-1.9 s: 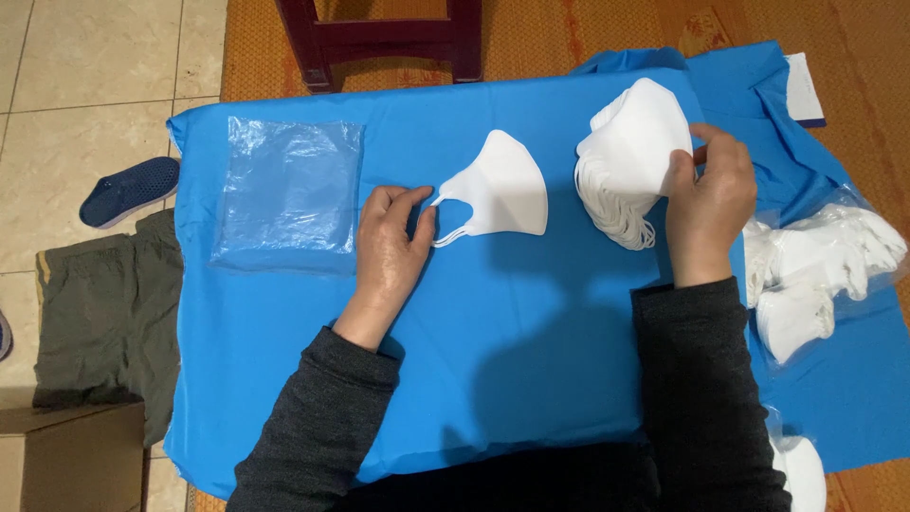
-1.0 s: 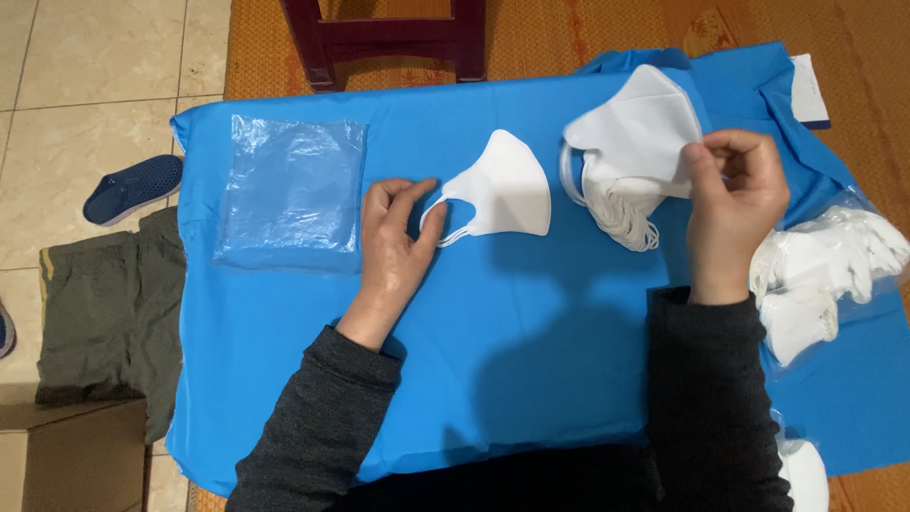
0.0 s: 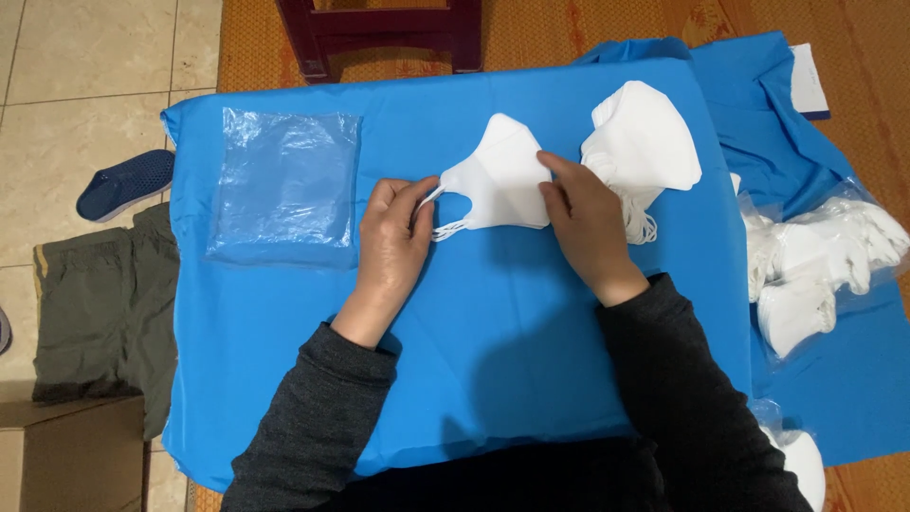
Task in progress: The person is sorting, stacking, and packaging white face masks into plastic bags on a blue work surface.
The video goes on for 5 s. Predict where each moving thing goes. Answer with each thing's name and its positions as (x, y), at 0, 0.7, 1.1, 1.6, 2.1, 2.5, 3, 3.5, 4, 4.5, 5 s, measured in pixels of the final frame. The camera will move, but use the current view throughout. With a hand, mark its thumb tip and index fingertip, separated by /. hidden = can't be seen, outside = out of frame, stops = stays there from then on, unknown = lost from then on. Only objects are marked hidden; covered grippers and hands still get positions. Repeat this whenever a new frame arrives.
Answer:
white face mask: (646, 137) (646, 137) (646, 137) (638, 136) (640, 117) (531, 147) (497, 171) stops
left hand: (425, 203)/(433, 180) (437, 208)/(432, 185) (438, 205)/(428, 177) (436, 205)/(429, 178) (439, 203)/(429, 175) (473, 222)/(429, 147) (426, 204)/(434, 177) (425, 207)/(431, 186) (435, 200)/(430, 182) stops
right hand: (547, 182)/(539, 150) (583, 170)/(570, 152) (662, 157)/(716, 115) (660, 160)/(698, 126) (694, 135)/(700, 136) (585, 172)/(585, 148) (548, 188)/(545, 148) (537, 192)/(527, 172) (641, 148)/(663, 112) (655, 165)/(694, 131) (655, 167)/(688, 128)

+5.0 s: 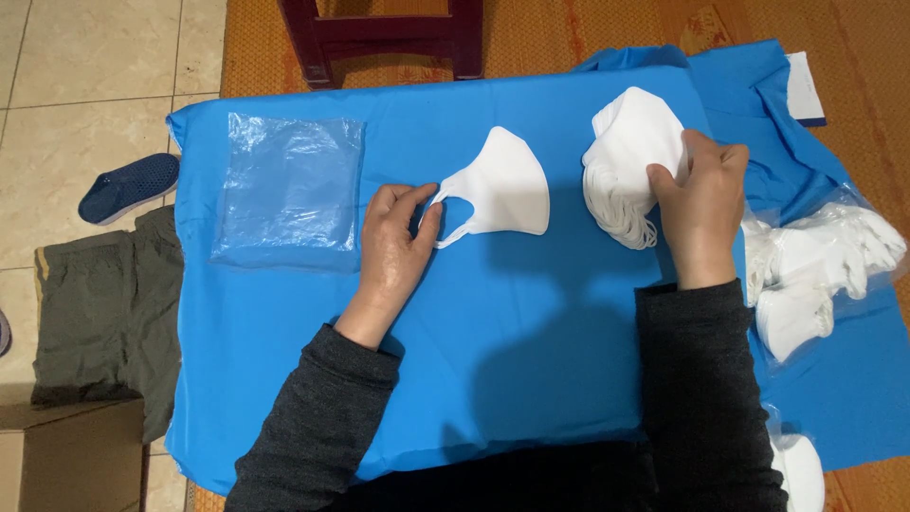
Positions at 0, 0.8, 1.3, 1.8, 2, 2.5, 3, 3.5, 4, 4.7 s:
white face mask: (637, 141) (652, 137) (568, 163) (503, 177) stops
left hand: (437, 207)/(433, 183) (436, 208)/(433, 185) (473, 250)/(437, 151) (430, 208)/(432, 180) (427, 214)/(432, 185) (437, 213)/(433, 186) stops
right hand: (655, 173)/(688, 135) (700, 152)/(704, 151) (616, 177)/(620, 172) (549, 201)/(544, 165) (546, 203)/(536, 172) (547, 198)/(536, 180) (659, 173)/(700, 134) (654, 176)/(697, 145) (662, 174)/(695, 124) (689, 169)/(690, 160)

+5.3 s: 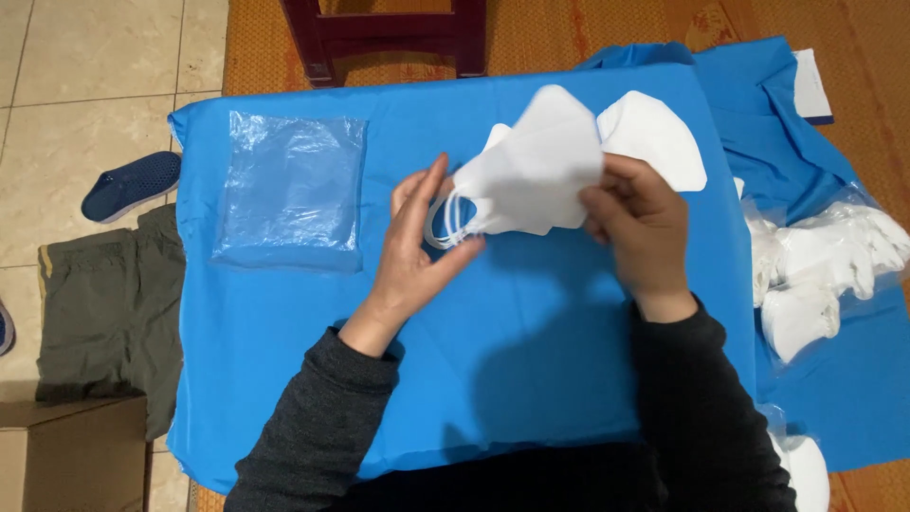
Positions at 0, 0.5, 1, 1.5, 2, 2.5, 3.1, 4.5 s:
white face mask: (540, 162) (508, 174) (501, 179) (507, 183) (507, 183) (507, 183) (507, 183) hidden
white face mask: (654, 138) (654, 138) (654, 138) (654, 138) (644, 144) (641, 145) (549, 170) (509, 182)
left hand: (484, 241)/(441, 163) (434, 206)/(439, 177) (431, 211)/(438, 187) (443, 209)/(434, 184) (443, 208)/(433, 180) (441, 208)/(432, 180) (486, 253)/(452, 157) (440, 214)/(434, 186)
right hand: (587, 189)/(593, 159) (556, 193)/(554, 155) (543, 201)/(533, 187) (645, 161)/(662, 128) (660, 172)/(703, 136) (690, 160)/(691, 159) (603, 191)/(617, 166) (557, 196)/(548, 176)

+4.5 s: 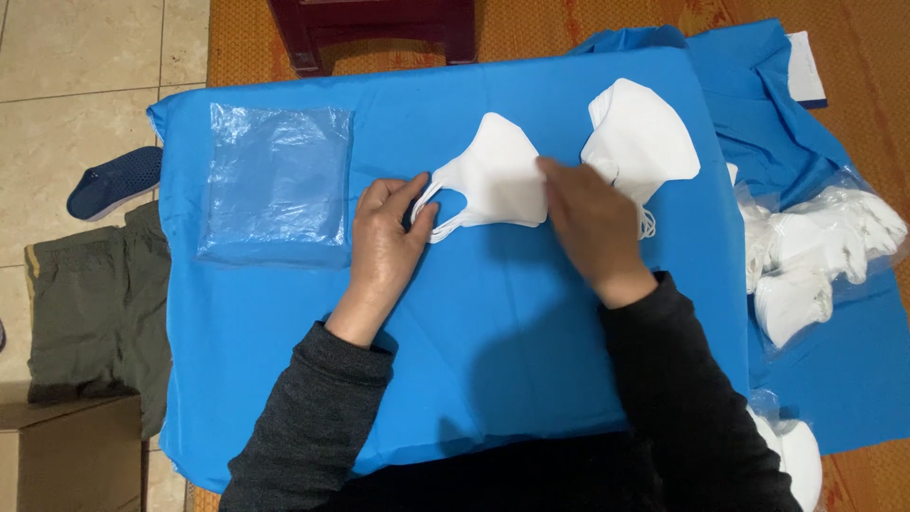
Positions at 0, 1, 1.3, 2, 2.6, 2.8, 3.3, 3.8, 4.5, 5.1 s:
white face mask: (646, 135) (641, 131) (638, 131) (613, 140) (498, 166) (495, 170) (495, 171) (503, 172) (503, 172) hidden
white face mask: hidden hidden hidden (641, 130) (641, 130) (641, 130) (641, 130) (641, 130) (644, 130) (518, 161)
left hand: (431, 206)/(425, 177) (433, 200)/(423, 172) (434, 200)/(424, 171) (452, 211)/(427, 152) (421, 192)/(423, 160) (431, 199)/(426, 172) (421, 202)/(427, 176) (439, 201)/(423, 169) (437, 199)/(426, 170) (462, 218)/(433, 153)
right hand: (550, 185)/(541, 165) (652, 165)/(697, 122) (650, 167)/(688, 105) (648, 165)/(648, 160) (545, 188)/(542, 143) (538, 186)/(524, 152) (538, 198)/(522, 180) (659, 154)/(700, 105) (690, 149)/(696, 143) (568, 187)/(571, 155)

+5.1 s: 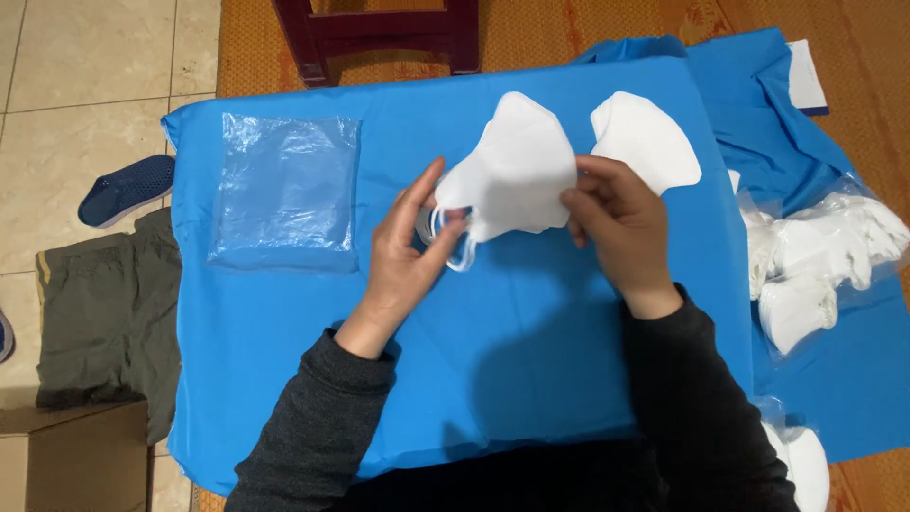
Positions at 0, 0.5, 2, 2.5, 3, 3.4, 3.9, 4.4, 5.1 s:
white face mask: (518, 166) (502, 172) (502, 179) (502, 179) (502, 179) (502, 179) (502, 179) hidden hidden
white face mask: (647, 138) (647, 138) (638, 142) (641, 140) (637, 143) (636, 140) (538, 169) (500, 172) (498, 176)
left hand: (464, 222)/(436, 160) (431, 203)/(432, 171) (437, 206)/(427, 176) (435, 206)/(426, 176) (435, 206)/(426, 176) (440, 207)/(425, 173) (483, 243)/(435, 159) (425, 200)/(425, 168) (430, 206)/(432, 181)
right hand: (569, 192)/(572, 161) (552, 188)/(546, 153) (658, 166)/(694, 131) (688, 159)/(695, 134) (684, 167)/(688, 140) (693, 141)/(697, 138) (593, 181)/(605, 169) (550, 189)/(546, 157) (544, 196)/(526, 181)

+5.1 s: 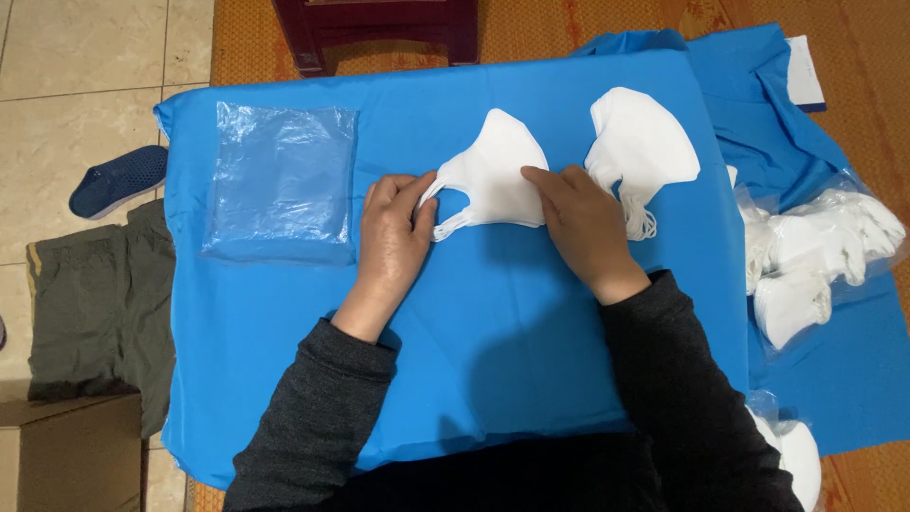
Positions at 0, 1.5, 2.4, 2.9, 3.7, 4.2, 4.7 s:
right hand: (547, 191)/(529, 176) (682, 160)/(687, 122) (682, 161)/(689, 124) (683, 161)/(690, 129) (681, 160)/(689, 122) (652, 166)/(683, 139) (650, 160)/(669, 152)

